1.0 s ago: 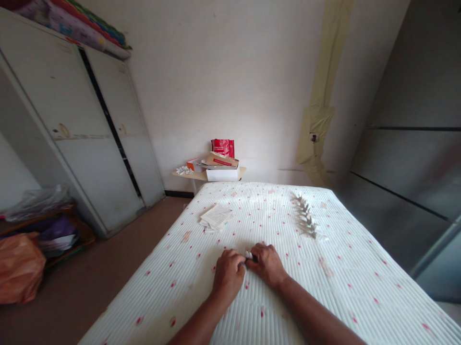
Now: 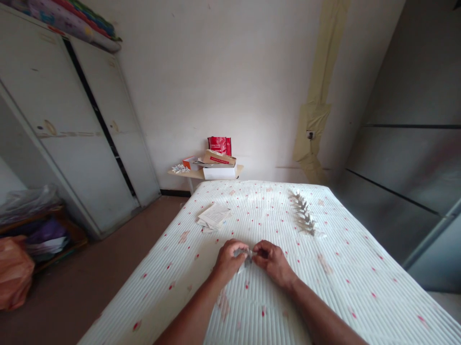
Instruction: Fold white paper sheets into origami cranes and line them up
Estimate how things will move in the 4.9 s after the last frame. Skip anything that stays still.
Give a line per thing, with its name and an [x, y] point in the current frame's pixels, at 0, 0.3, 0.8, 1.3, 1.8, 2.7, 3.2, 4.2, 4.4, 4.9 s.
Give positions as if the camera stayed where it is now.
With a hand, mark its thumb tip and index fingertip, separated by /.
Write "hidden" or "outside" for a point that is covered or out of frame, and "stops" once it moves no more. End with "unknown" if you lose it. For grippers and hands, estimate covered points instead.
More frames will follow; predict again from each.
white origami crane: [249, 254] [250, 253] [249, 254] [250, 259] [249, 259] [248, 259] stops
right hand: [256, 257]/[255, 255] [255, 257]/[254, 260] [255, 250]/[251, 251] [259, 254]/[248, 251] [257, 252]/[252, 254] [255, 255]/[254, 259] [254, 252]/[256, 260] [253, 252]/[253, 259] [258, 250]/[256, 258] [259, 255]/[252, 246]

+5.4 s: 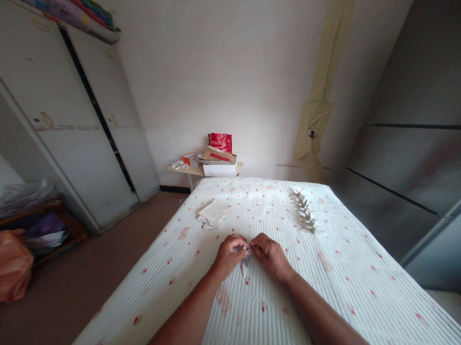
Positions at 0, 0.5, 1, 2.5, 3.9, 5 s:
right hand: [254, 247]/[249, 249] [255, 249]/[251, 254] [254, 250]/[250, 251] [250, 249]/[252, 255] [266, 246]/[255, 242] [255, 256]/[251, 259]

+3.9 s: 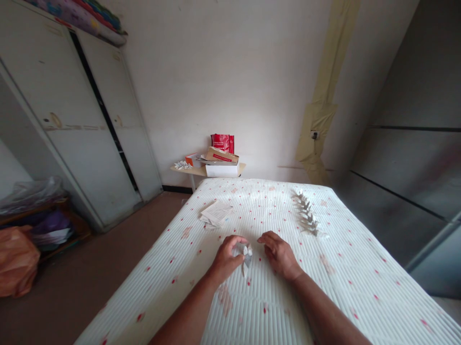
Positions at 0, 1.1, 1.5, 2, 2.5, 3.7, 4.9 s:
left hand: [240, 257]/[246, 243] [240, 249]/[242, 251] [233, 260]/[238, 255] [243, 251]/[246, 246] [243, 256]/[246, 255] [243, 247]/[249, 245] [240, 247]/[247, 241]
right hand: [268, 247]/[257, 243] [257, 257]/[253, 260] [269, 248]/[265, 245] [251, 259]/[249, 256] [255, 260]/[247, 256] [251, 254]/[252, 258] [259, 253]/[254, 253]

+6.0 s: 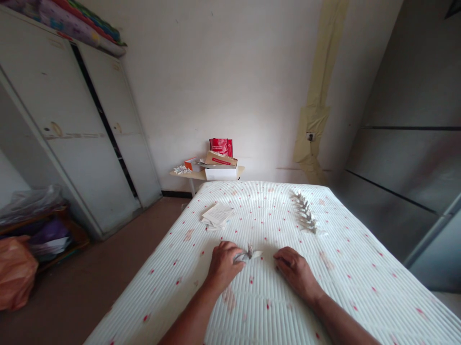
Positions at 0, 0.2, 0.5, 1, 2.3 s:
white origami crane: [249, 255] [249, 254] [255, 254] [267, 248] [317, 239]
left hand: [241, 264]/[244, 256] [243, 261]/[245, 257] [250, 258]/[251, 258] [256, 257]/[257, 245] [256, 258]/[256, 253]
right hand: [278, 259]/[273, 261] [273, 260]/[270, 263] [263, 256]/[262, 261] [281, 250]/[279, 254] [323, 239]/[322, 245]

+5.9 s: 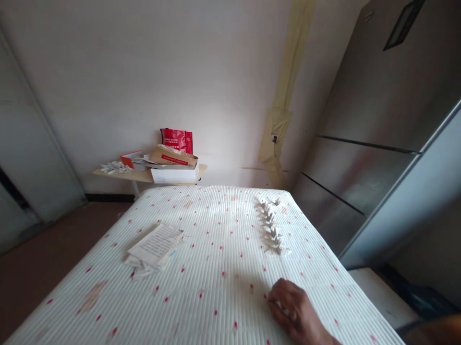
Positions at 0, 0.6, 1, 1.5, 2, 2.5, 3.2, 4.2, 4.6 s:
right hand: [273, 300]/[273, 308] [254, 312]/[260, 325] [255, 310]/[259, 324] stops

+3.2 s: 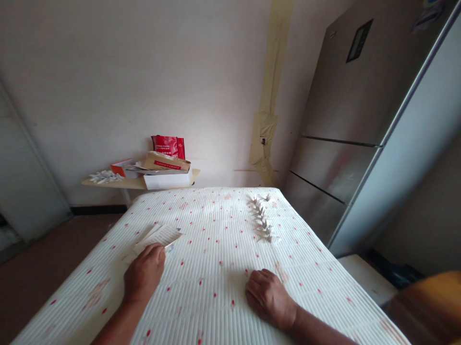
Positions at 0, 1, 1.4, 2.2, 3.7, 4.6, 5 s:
white printed paper sheet: [159, 239] [160, 240] [160, 240] [155, 240] [223, 294] [213, 299] [214, 301]
left hand: [162, 250]/[164, 251] [165, 250]/[162, 256] [162, 250]/[165, 250] [160, 250]/[157, 260] [200, 296]/[207, 297] [179, 299]/[202, 282] outside/[214, 308]
right hand: [249, 289]/[253, 299] [248, 289]/[252, 299] [249, 290]/[253, 299] [249, 290]/[252, 300] [243, 289]/[238, 276] [242, 305]/[229, 293] [237, 314]/[226, 295]

